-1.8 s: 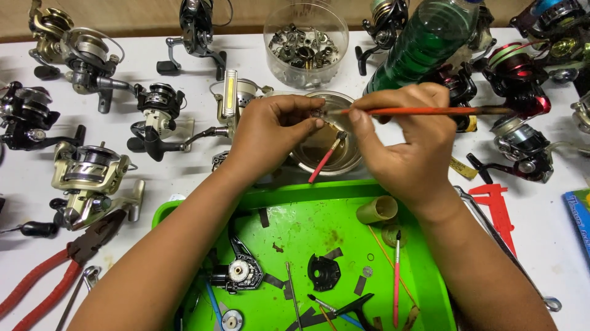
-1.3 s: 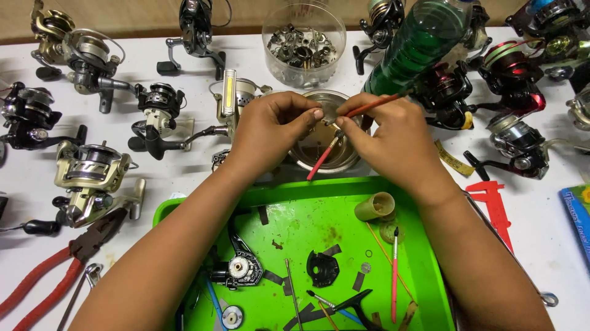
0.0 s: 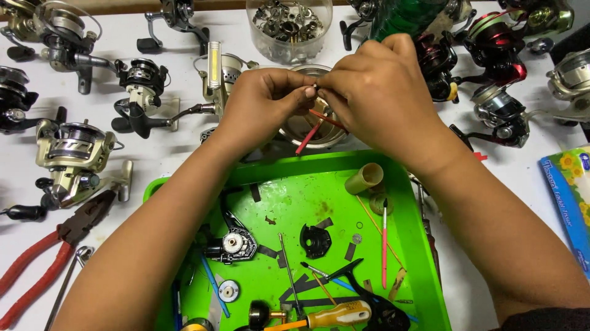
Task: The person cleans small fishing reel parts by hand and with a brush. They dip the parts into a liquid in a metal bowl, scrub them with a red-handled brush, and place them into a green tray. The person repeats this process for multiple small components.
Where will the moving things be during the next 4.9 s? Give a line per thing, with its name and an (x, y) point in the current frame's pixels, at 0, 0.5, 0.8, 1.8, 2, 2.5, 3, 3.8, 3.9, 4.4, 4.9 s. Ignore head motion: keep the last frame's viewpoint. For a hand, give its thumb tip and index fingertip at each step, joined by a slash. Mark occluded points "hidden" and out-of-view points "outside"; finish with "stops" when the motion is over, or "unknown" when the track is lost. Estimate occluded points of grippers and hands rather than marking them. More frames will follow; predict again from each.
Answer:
small metal bearing: (315, 87) (326, 155) (333, 199) (335, 202) (332, 206) (350, 189) (328, 205) (327, 204) (327, 204) (348, 186) (329, 207)
left hand: (313, 91)/(319, 87) (308, 81)/(316, 70) (311, 85)/(319, 75) (311, 86)/(320, 79) (312, 87)/(321, 79) (312, 88)/(321, 80) (313, 91)/(322, 83) stops
right hand: (315, 89)/(318, 84) (336, 198)/(344, 193) (341, 213)/(342, 207) (338, 218)/(336, 197) (340, 220)/(336, 194) (354, 202)/(353, 184) (336, 215)/(331, 195) (341, 216)/(336, 192) (334, 215)/(332, 198) (357, 201)/(353, 184) (332, 217)/(333, 206)

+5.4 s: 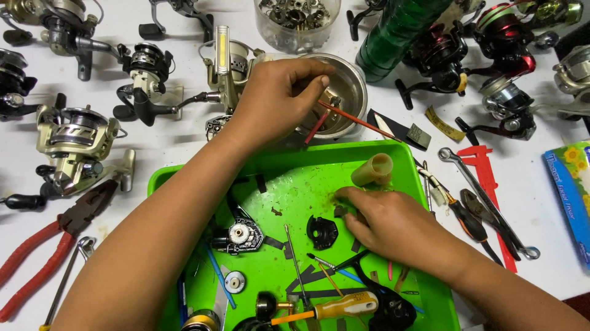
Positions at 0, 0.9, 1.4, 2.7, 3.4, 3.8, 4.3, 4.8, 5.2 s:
small metal bearing: (336, 199) (377, 180) (337, 196) (401, 151) (331, 199) (480, 124) (324, 199) (334, 184) (332, 190)
right hand: (347, 218)/(337, 195) (381, 191)/(382, 172) (340, 212)/(338, 191) (351, 193)/(351, 181) (338, 205)/(338, 192) (478, 149)/(497, 107) (354, 217)/(355, 199) (336, 193)/(336, 181) (381, 189)/(375, 171)

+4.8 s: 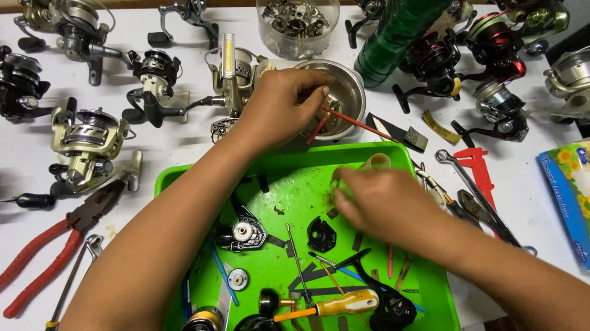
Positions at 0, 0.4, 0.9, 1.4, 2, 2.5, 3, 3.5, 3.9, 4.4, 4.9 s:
small metal bearing: (335, 183) (333, 189) (330, 196) (407, 137) (326, 193) (349, 77) (335, 69) (335, 76) (338, 66) (337, 74) (328, 74)
left hand: (325, 89)/(334, 81) (325, 89)/(335, 81) (325, 87)/(334, 80) (323, 87)/(333, 78) (323, 88)/(333, 80) (337, 72)/(351, 67) (327, 72)/(335, 70) (328, 84)/(335, 82) (326, 67)/(334, 64) (329, 75)/(333, 71) (322, 82)/(325, 83)
right hand: (337, 192)/(337, 180) (381, 186)/(374, 169) (333, 206)/(335, 187) (410, 152)/(422, 131) (328, 203)/(331, 193) (365, 87)/(360, 76) (344, 78)/(333, 59) (337, 81)/(335, 67) (347, 69)/(340, 65) (345, 73)/(341, 75) (334, 79)/(327, 67)

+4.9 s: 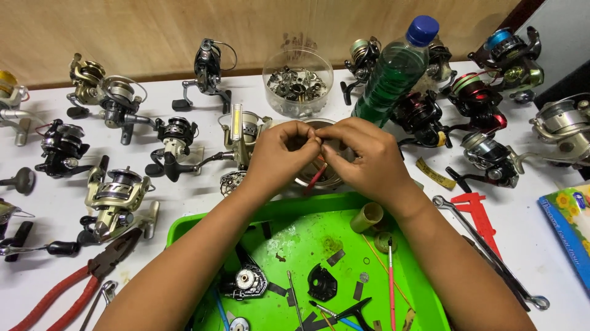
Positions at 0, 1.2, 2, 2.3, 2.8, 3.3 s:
left hand: (316, 141)/(319, 142) (316, 133)/(322, 132) (316, 132)/(323, 133) (319, 131)/(324, 129) (323, 134)/(325, 131) (317, 131)/(324, 126)
right hand: (323, 142)/(316, 133) (327, 134)/(328, 123) (326, 133)/(328, 122) (327, 132)/(328, 122) (328, 136)/(327, 128) (334, 135)/(328, 130)

